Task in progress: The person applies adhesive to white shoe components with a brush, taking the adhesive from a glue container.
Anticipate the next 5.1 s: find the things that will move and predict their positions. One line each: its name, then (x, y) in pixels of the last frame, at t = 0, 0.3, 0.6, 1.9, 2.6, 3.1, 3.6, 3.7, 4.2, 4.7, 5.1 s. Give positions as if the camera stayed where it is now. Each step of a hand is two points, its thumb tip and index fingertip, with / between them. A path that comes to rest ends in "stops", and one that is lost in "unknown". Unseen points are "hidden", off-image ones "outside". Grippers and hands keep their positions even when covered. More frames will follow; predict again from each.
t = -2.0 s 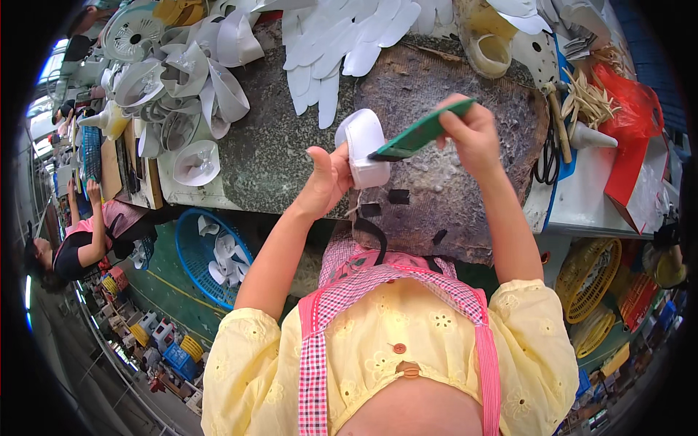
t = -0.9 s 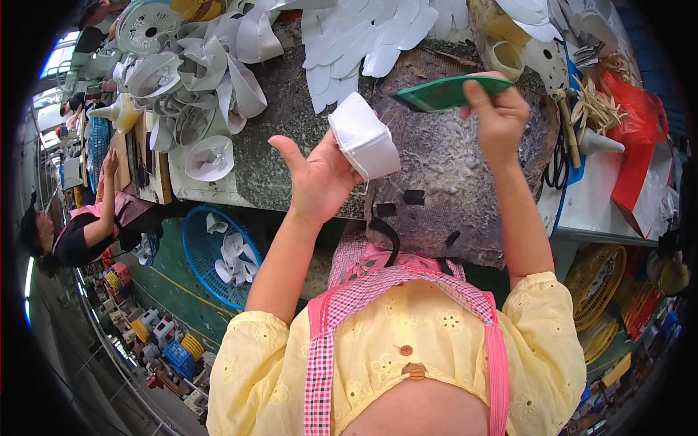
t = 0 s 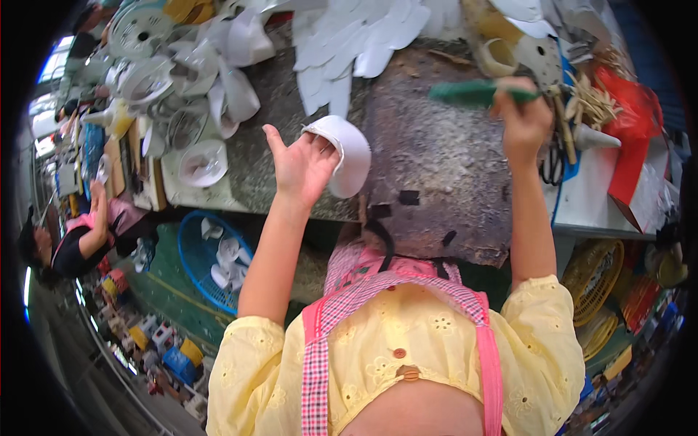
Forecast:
green glue brush: (480, 93) (523, 54) (547, 80) (425, 150) (412, 188) (478, 118) (529, 73) (537, 71) (515, 68) (521, 70) (502, 89)
white shoe upper: (342, 155) (337, 141) (328, 139) (362, 156) (353, 152) (341, 133) (340, 123) (343, 122) (326, 159) (330, 156) (336, 122)
left hand: (263, 127)/(327, 121) (349, 122)/(346, 138) (363, 159)/(349, 154) (274, 122)/(362, 119) (258, 113)/(346, 110) (264, 114)/(334, 102) (296, 101)/(335, 100) (318, 116)/(340, 107) (325, 186)/(323, 172) (335, 184)/(330, 175) (308, 150)/(311, 136)
right hand: (486, 95)/(489, 91) (526, 52)/(532, 52) (558, 79)/(557, 79) (437, 148)/(428, 140) (419, 181)/(418, 169) (494, 116)/(492, 116) (537, 71)/(538, 69) (540, 74)/(541, 70) (526, 75)/(526, 67) (535, 76)/(536, 70) (528, 87)/(523, 86)

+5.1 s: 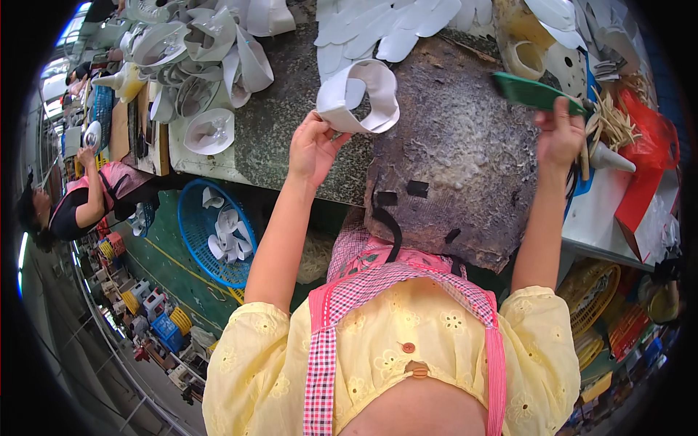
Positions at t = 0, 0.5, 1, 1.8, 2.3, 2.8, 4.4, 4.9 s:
green glue brush: (534, 94) (418, 99) (420, 92) (402, 72) (460, 69) (384, 98) (391, 113) (369, 153)
white shoe upper: (359, 98) (368, 99) (367, 98) (363, 91) (348, 113) (372, 125) (365, 111) (363, 128)
left hand: (326, 123)/(331, 109) (337, 118)/(341, 109) (343, 115)/(343, 110) (330, 99)/(335, 94) (301, 102)/(314, 95) (341, 97)/(352, 98) (338, 144)/(342, 135) (337, 153)/(339, 143)
right hand: (561, 98)/(555, 95) (428, 89)/(426, 79) (435, 83)/(432, 75) (413, 65)/(411, 59) (477, 60)/(473, 51) (391, 102)/(382, 96) (399, 118)/(395, 109) (384, 154)/(370, 149)

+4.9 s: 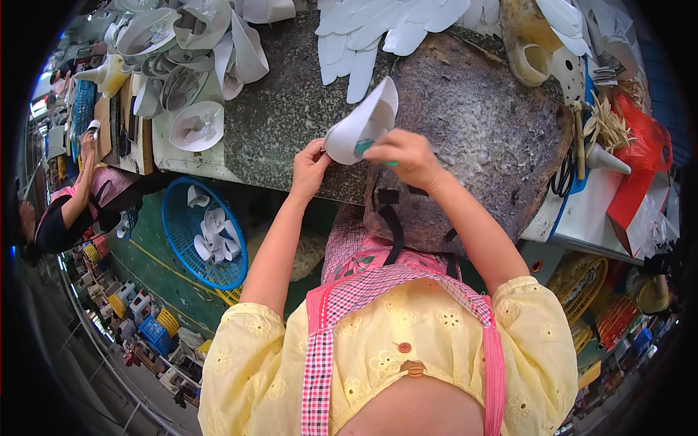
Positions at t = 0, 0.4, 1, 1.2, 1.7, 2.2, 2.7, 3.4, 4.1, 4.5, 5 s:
green glue brush: (372, 150) (361, 154) (366, 143) (359, 128) (330, 171) (328, 169) (321, 197) (429, 118) (384, 138) (390, 140) (444, 172)
white shoe upper: (361, 123) (365, 122) (346, 91) (328, 115) (322, 147) (311, 164) (308, 180) (387, 106) (373, 119) (375, 116) (416, 129)
left hand: (334, 149)/(336, 139) (372, 106)/(388, 77) (337, 94)/(333, 86) (320, 128)/(314, 122) (309, 159)/(302, 162) (298, 174)/(292, 181) (291, 191)/(285, 203) (367, 117)/(359, 128) (351, 133)/(348, 144) (347, 124)/(347, 137) (380, 148)/(371, 148)
right hand: (387, 151)/(374, 147) (371, 164)/(359, 161) (377, 155)/(365, 149) (368, 137)/(353, 131) (349, 178)/(335, 175) (342, 185)/(328, 183) (332, 194)/(320, 192) (432, 132)/(428, 121) (404, 143)/(391, 139) (407, 143)/(395, 138) (454, 158)/(452, 156)

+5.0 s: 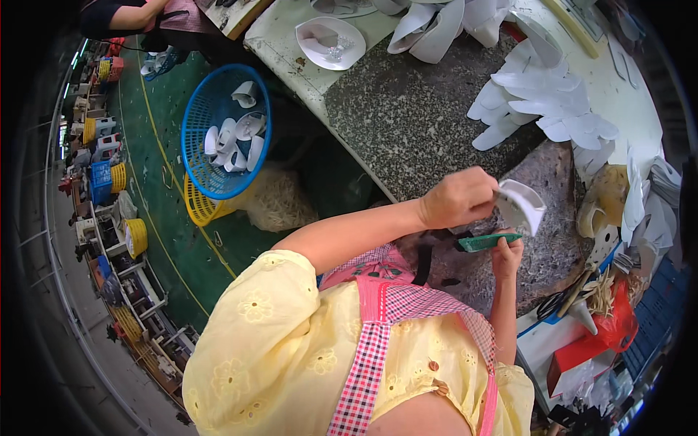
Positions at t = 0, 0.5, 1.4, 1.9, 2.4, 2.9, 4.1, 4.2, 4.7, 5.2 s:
green glue brush: (486, 241) (511, 230) (521, 238) (525, 257) (523, 251) (593, 250) (558, 218) (561, 224) (585, 241) (493, 234)
white shoe upper: (520, 206) (485, 233) (249, 122) (249, 122) hidden hidden hidden hidden hidden hidden
white shoe upper: (330, 43) (330, 43) (330, 43) (330, 43) (330, 43) (398, 43) (476, 154) (472, 155) (463, 163) (465, 165)
left hand: (490, 197)/(489, 193) (448, 197)/(444, 192) (299, 98)/(283, 80) (353, 64)/(338, 56) (291, 15)/(291, 21) (380, 73)/(375, 44) (471, 194)/(477, 174) (468, 189)/(472, 172) (473, 168)/(477, 166) (471, 196)/(473, 181)
right hand: (502, 237)/(500, 234) (505, 234)/(503, 230) (537, 235)/(537, 227) (539, 258)/(537, 257) (541, 254)/(538, 253) (598, 257)/(598, 255) (572, 228)/(569, 223) (575, 235)/(572, 230) (595, 255)/(594, 248) (508, 218)/(493, 201)

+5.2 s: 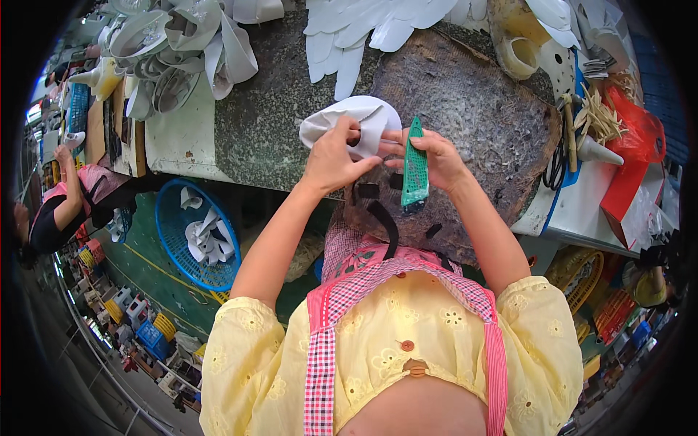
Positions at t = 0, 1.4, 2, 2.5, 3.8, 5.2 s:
green glue brush: (414, 163) (407, 166) (404, 166) (430, 125) (530, 58) (429, 93)
left hand: (368, 150)/(360, 135) (350, 161)/(357, 145) (349, 144)/(346, 137) (357, 163)/(350, 141) (349, 175)/(347, 142) (264, 141)/(344, 109)
right hand: (414, 138)/(390, 136) (406, 140)/(382, 131) (403, 142)/(380, 133) (440, 113)/(432, 114) (533, 52)/(540, 54) (434, 108)/(428, 106)

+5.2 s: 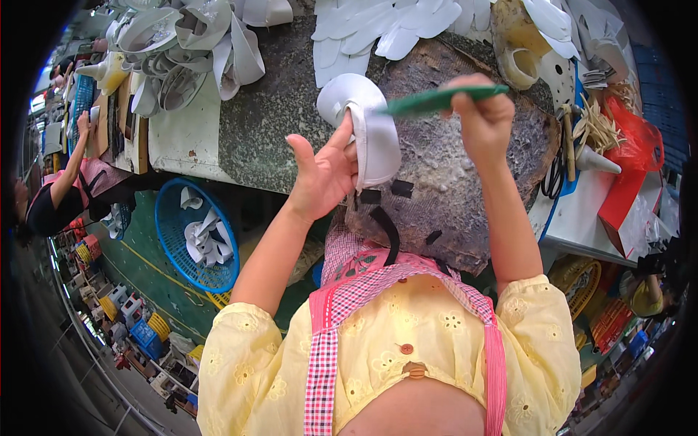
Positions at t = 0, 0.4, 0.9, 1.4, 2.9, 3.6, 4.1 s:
green glue brush: (438, 100) (436, 121) (506, 87) (543, 71) (469, 104) (448, 141) (472, 109)
white shoe upper: (362, 126) (370, 87) (334, 110) (351, 110) (406, 142) (398, 132) (355, 135)
left hand: (277, 138)/(354, 113) (284, 98)/(370, 79) (346, 113)/(347, 116) (365, 174)/(371, 144) (308, 115)/(407, 123) (294, 83)/(393, 98) (362, 105)/(353, 121)
right hand: (442, 114)/(437, 112) (445, 122)/(449, 116) (554, 79)/(557, 78) (550, 76)/(552, 72) (491, 110)/(480, 103) (454, 139)/(454, 129) (486, 98)/(481, 105)

